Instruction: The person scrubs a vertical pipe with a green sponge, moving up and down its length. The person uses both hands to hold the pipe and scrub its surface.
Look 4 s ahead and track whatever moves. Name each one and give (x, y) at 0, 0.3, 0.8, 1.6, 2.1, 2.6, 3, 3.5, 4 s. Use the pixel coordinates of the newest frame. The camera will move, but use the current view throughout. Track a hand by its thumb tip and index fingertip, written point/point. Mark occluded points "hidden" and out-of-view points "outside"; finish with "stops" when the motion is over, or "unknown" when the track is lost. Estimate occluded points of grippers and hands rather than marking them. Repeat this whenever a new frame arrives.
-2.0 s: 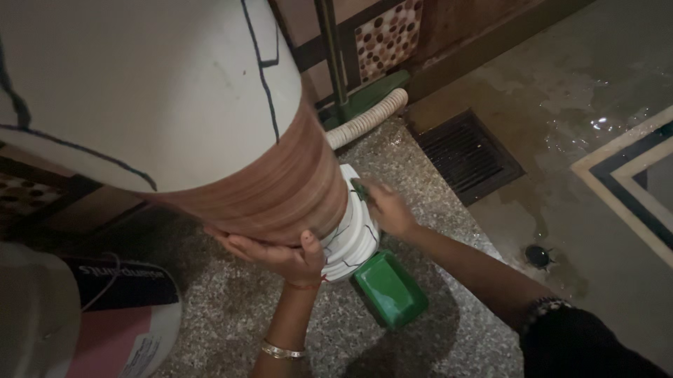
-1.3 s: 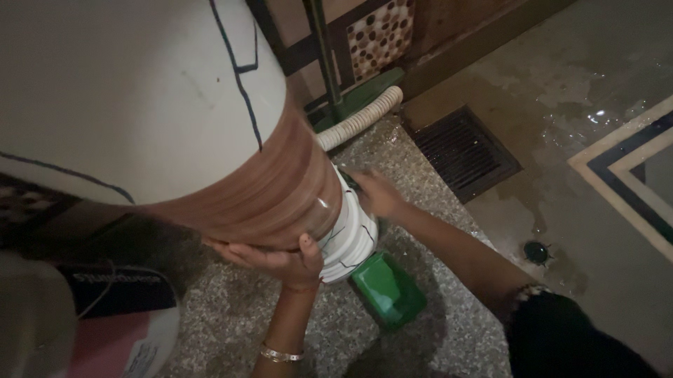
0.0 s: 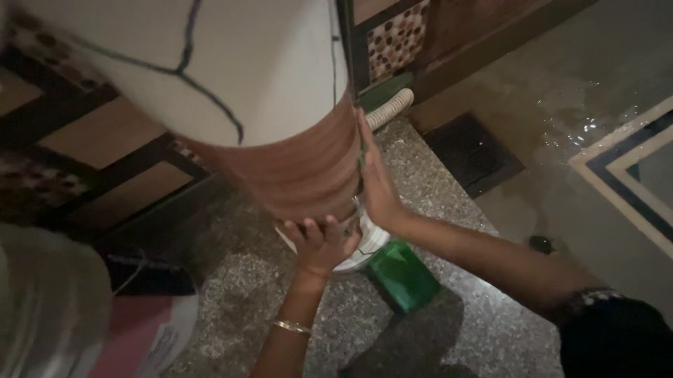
green scouring sponge: (362, 160) (360, 232) (368, 142) (303, 228) (287, 230) (270, 232) (231, 190) hidden hidden
left hand: (360, 224)/(328, 219) (348, 234)/(345, 213) (325, 241)/(286, 220) (243, 216)/(215, 202) (237, 224)/(242, 214) (287, 243)/(296, 216) (229, 211)/(206, 168) (254, 218)/(223, 167) (269, 219)/(252, 195)
right hand: (370, 155)/(363, 113) (366, 216)/(378, 187) (330, 199)/(341, 155) (337, 248)/(299, 243) (287, 236)/(261, 211) (304, 239)/(263, 226) (317, 206)/(315, 165) (325, 206)/(319, 162) (330, 199)/(322, 162)

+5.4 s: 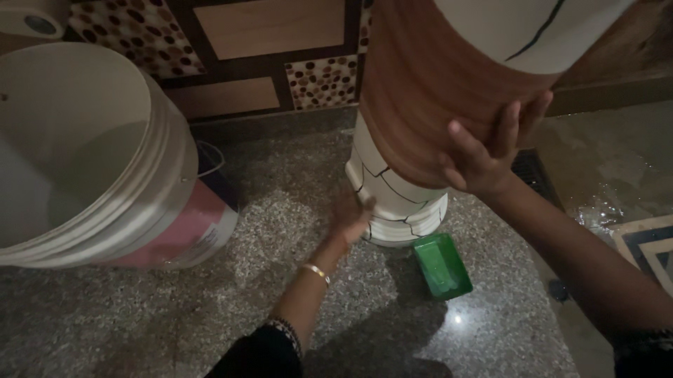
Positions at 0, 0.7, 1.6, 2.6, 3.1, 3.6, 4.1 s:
green scouring sponge: hidden hidden (358, 169) (389, 201) (512, 106) (454, 178) hidden
left hand: (376, 198)/(347, 180) (370, 189)/(356, 175) (397, 193)/(355, 169) (363, 211)/(368, 197) (430, 159)/(381, 115) (458, 180)/(438, 161) (447, 198)/(455, 186)
right hand: (445, 159)/(451, 123) (443, 170)/(443, 131) (420, 181)/(420, 146) (427, 227)/(380, 219) (459, 141)/(527, 92) (433, 191)/(443, 178) (443, 163)/(426, 156)

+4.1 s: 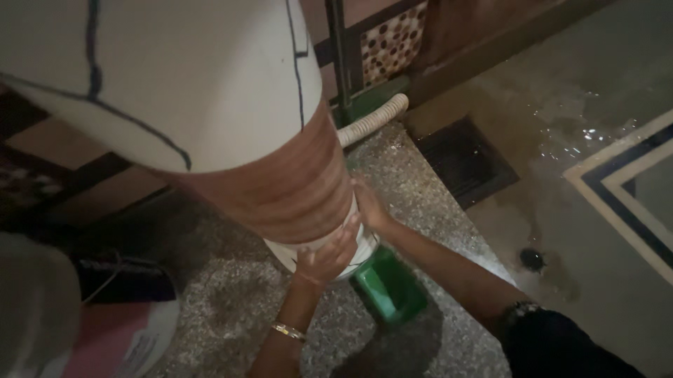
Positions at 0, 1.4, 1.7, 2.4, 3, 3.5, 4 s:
green scouring sponge: hidden (354, 174) (355, 179) (357, 189) (351, 225) (358, 188) (364, 189)
green plastic soap dish: (389, 287) (389, 287) (389, 287) (389, 287) (388, 309) (397, 306) (397, 306)
left hand: (353, 234)/(356, 221) (377, 264)/(389, 244) (370, 265)/(386, 247) (366, 268)/(384, 255) (361, 276)/(363, 262) (351, 242)/(357, 219) (359, 249)/(366, 225)
right hand: (358, 184)/(343, 180) (363, 185)/(355, 176) (342, 166)/(331, 155) (360, 199)/(347, 170) (351, 246)/(356, 208) (361, 207)/(353, 179) (368, 206)/(356, 181)

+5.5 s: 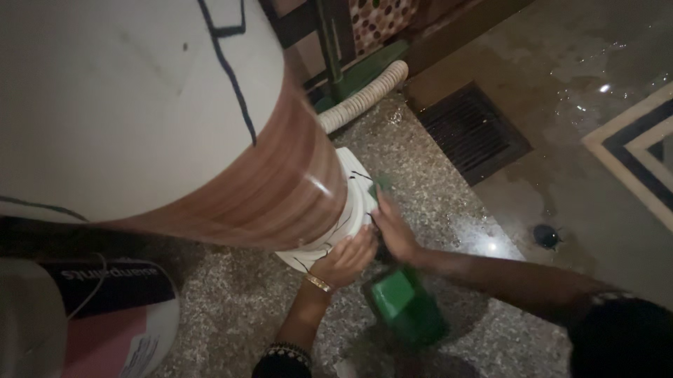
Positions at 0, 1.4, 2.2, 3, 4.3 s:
green scouring sponge: (379, 190) (350, 161) (360, 230) (381, 226) (363, 220)
green plastic soap dish: (408, 306) (422, 255) (442, 250) stops
left hand: (370, 256)/(372, 237) (405, 262)/(394, 249) (333, 275)/(339, 256) (326, 269)/(348, 250) (267, 285)/(286, 260)
right hand: (375, 212)/(378, 188) (358, 167)/(339, 165) (342, 258)/(359, 232) (360, 239)/(382, 221) (327, 283)/(352, 233)

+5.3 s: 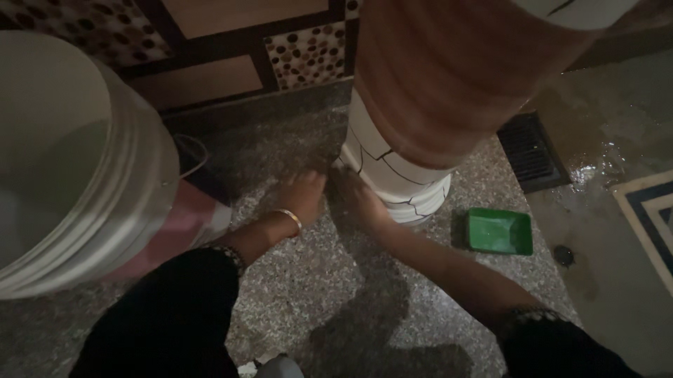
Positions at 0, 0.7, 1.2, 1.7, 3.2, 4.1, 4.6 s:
green scouring sponge: (339, 181) (347, 193) (431, 215) (444, 178) hidden (447, 188) (439, 191)
left hand: (318, 197)/(321, 186) (332, 205)/(337, 188) (364, 232)/(388, 223) (381, 236)/(401, 222) (422, 222)/(440, 197) (399, 226)/(423, 206) (386, 222)/(416, 211)
right hand: (348, 204)/(338, 178) (353, 218)/(346, 199) (402, 239)/(416, 211) (452, 184)/(450, 172) (432, 128)/(421, 121) (425, 205)/(441, 188) (465, 135)/(438, 128)

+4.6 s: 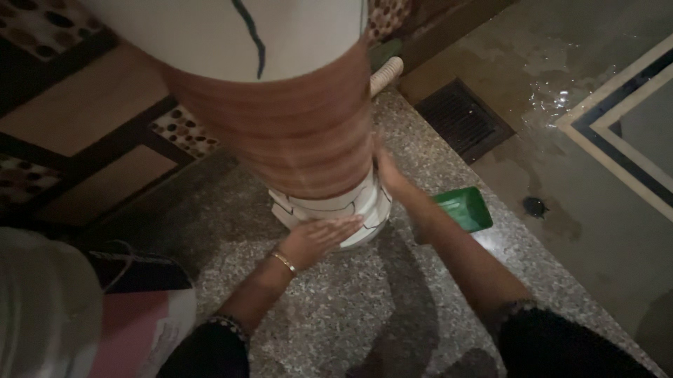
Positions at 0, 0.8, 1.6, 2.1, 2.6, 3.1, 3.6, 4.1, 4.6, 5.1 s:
green scouring sponge: (379, 196) (364, 210) (320, 206) (314, 194) (281, 174) (245, 145) (233, 111) (158, 135) (181, 150) (205, 151)
left hand: (340, 245)/(362, 225) (320, 262)/(337, 244) (318, 246)/(303, 193) (353, 252)/(343, 201) (330, 212)/(251, 163) (318, 185)/(229, 138) (336, 170)/(225, 110) (132, 125)/(172, 107) (149, 141)/(168, 114) (203, 167)/(182, 110)
right hand: (382, 136)/(359, 135) (338, 244)/(362, 207) (373, 226)/(330, 224) (374, 220)/(335, 210) (342, 184)/(370, 106) (324, 139)/(387, 48) (325, 138)/(391, 46) (326, 139)/(389, 47) (329, 141)/(390, 52) (330, 143)/(388, 52)

